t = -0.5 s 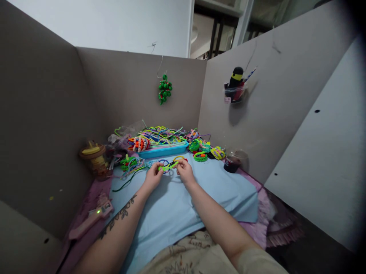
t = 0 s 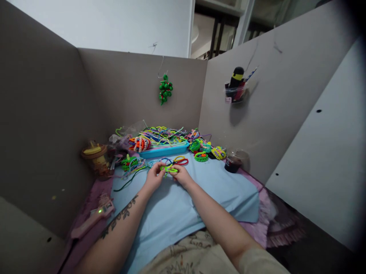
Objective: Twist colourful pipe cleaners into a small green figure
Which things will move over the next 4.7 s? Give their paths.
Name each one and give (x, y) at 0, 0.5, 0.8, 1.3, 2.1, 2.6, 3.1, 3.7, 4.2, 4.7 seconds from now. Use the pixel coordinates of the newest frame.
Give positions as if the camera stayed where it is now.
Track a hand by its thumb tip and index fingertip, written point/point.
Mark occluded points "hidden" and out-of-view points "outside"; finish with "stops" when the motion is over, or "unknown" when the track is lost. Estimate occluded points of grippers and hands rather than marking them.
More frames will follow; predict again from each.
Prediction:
right hand: (169, 172)/(170, 172) (170, 172)/(173, 166) (168, 182)/(166, 179) (172, 170)/(172, 170) (172, 170)/(169, 170) (171, 171)/(169, 171) (171, 172)/(169, 173) (173, 168)/(172, 169) stops

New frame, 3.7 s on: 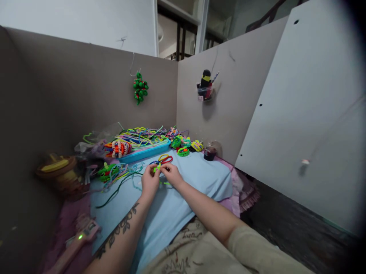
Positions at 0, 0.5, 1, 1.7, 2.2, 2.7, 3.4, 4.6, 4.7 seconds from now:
right hand: (160, 169)/(159, 170) (162, 169)/(161, 171) (162, 170)/(160, 171) (160, 171)/(161, 174) (160, 174)/(161, 168) (161, 173)/(159, 174) (161, 172)/(165, 174) (164, 169)/(167, 172) (164, 169)/(168, 171)

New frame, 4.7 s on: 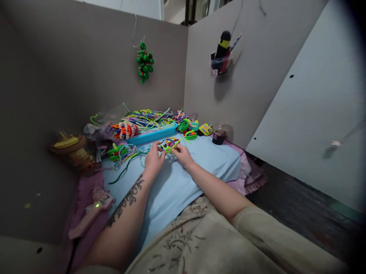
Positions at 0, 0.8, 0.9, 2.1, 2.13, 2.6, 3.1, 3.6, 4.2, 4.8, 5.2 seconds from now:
left hand: (166, 152)/(161, 142) (167, 154)/(165, 144) (167, 154)/(165, 145) (164, 152)/(161, 145) (164, 152)/(161, 145) (165, 152)/(162, 146) (165, 153)/(164, 147) (164, 153)/(162, 148) stops
right hand: (171, 149)/(175, 152) (169, 152)/(170, 152) (168, 152)/(170, 153) (171, 150)/(169, 148) (171, 150)/(169, 148) (170, 151)/(167, 149) (169, 153)/(167, 154) (168, 156)/(167, 152) (169, 153)/(167, 153) (170, 154)/(169, 155) (169, 155)/(169, 155)

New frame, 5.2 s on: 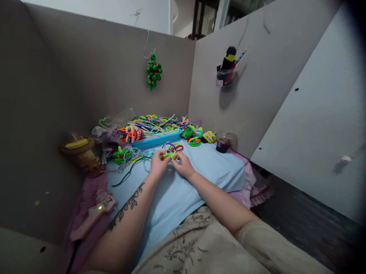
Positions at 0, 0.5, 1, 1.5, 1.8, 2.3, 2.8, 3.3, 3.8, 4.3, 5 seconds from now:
left hand: (170, 158)/(166, 154) (167, 157)/(166, 153) (168, 159)/(169, 154) (170, 164)/(172, 160) (171, 163)/(170, 157) (169, 161)/(170, 154) (167, 159)/(168, 154) (167, 158)/(167, 154) (168, 158)/(167, 154) (166, 159)/(165, 155) (164, 157)/(164, 154)

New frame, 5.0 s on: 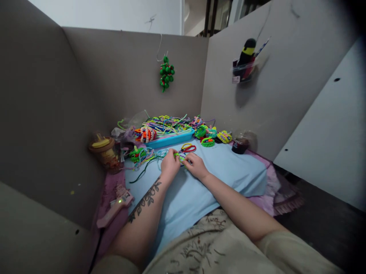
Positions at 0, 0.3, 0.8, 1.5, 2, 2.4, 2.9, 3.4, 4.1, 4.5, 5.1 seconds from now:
lime green and blue pipe cleaner figure: (179, 158) (178, 155) (176, 154) (183, 159) (183, 159) (185, 157) (185, 158) (186, 159) (184, 154) (188, 157) (189, 157)
left hand: (177, 157)/(177, 153) (177, 156)/(177, 152) (174, 154)/(174, 150) (180, 158)/(181, 155) (179, 157)/(178, 151) (184, 156)/(181, 150) (186, 158)/(185, 155) (185, 155)/(180, 152) (180, 152)/(175, 149) (186, 156)/(181, 152) (187, 158)/(183, 152)
right hand: (183, 161)/(185, 163) (183, 162)/(185, 164) (192, 155)/(194, 146) (186, 159)/(184, 158) (186, 160)/(185, 159) (187, 158)/(187, 157) (188, 157)/(188, 158) (187, 158)/(186, 159) (189, 155)/(190, 147) (192, 151)/(191, 154) (193, 150)/(194, 154)

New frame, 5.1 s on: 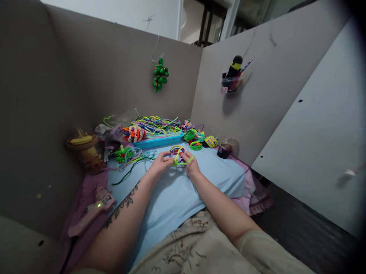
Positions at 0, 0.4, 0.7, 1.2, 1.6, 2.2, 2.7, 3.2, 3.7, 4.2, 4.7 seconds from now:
lime green and blue pipe cleaner figure: (177, 159) (178, 158) (177, 158) (173, 158) (174, 159) (175, 157) (170, 156) (169, 156) (171, 157) stops
left hand: (176, 161)/(172, 154) (175, 159)/(171, 152) (175, 160)/(168, 150) (170, 158)/(165, 152) (171, 160)/(168, 153) (171, 160)/(165, 151) (173, 156)/(168, 153) (171, 155)/(167, 154) (174, 156)/(170, 155) (176, 158)/(172, 155) (175, 158)/(173, 153)
right hand: (182, 153)/(182, 157) (182, 154)/(183, 157) (182, 154)/(181, 155) (176, 158)/(175, 156) (176, 158)/(177, 160) (179, 155)/(177, 157) (183, 154)/(182, 155) (177, 159)/(173, 156) (177, 159)/(173, 156) (178, 158)/(175, 157) (178, 160)/(175, 159)

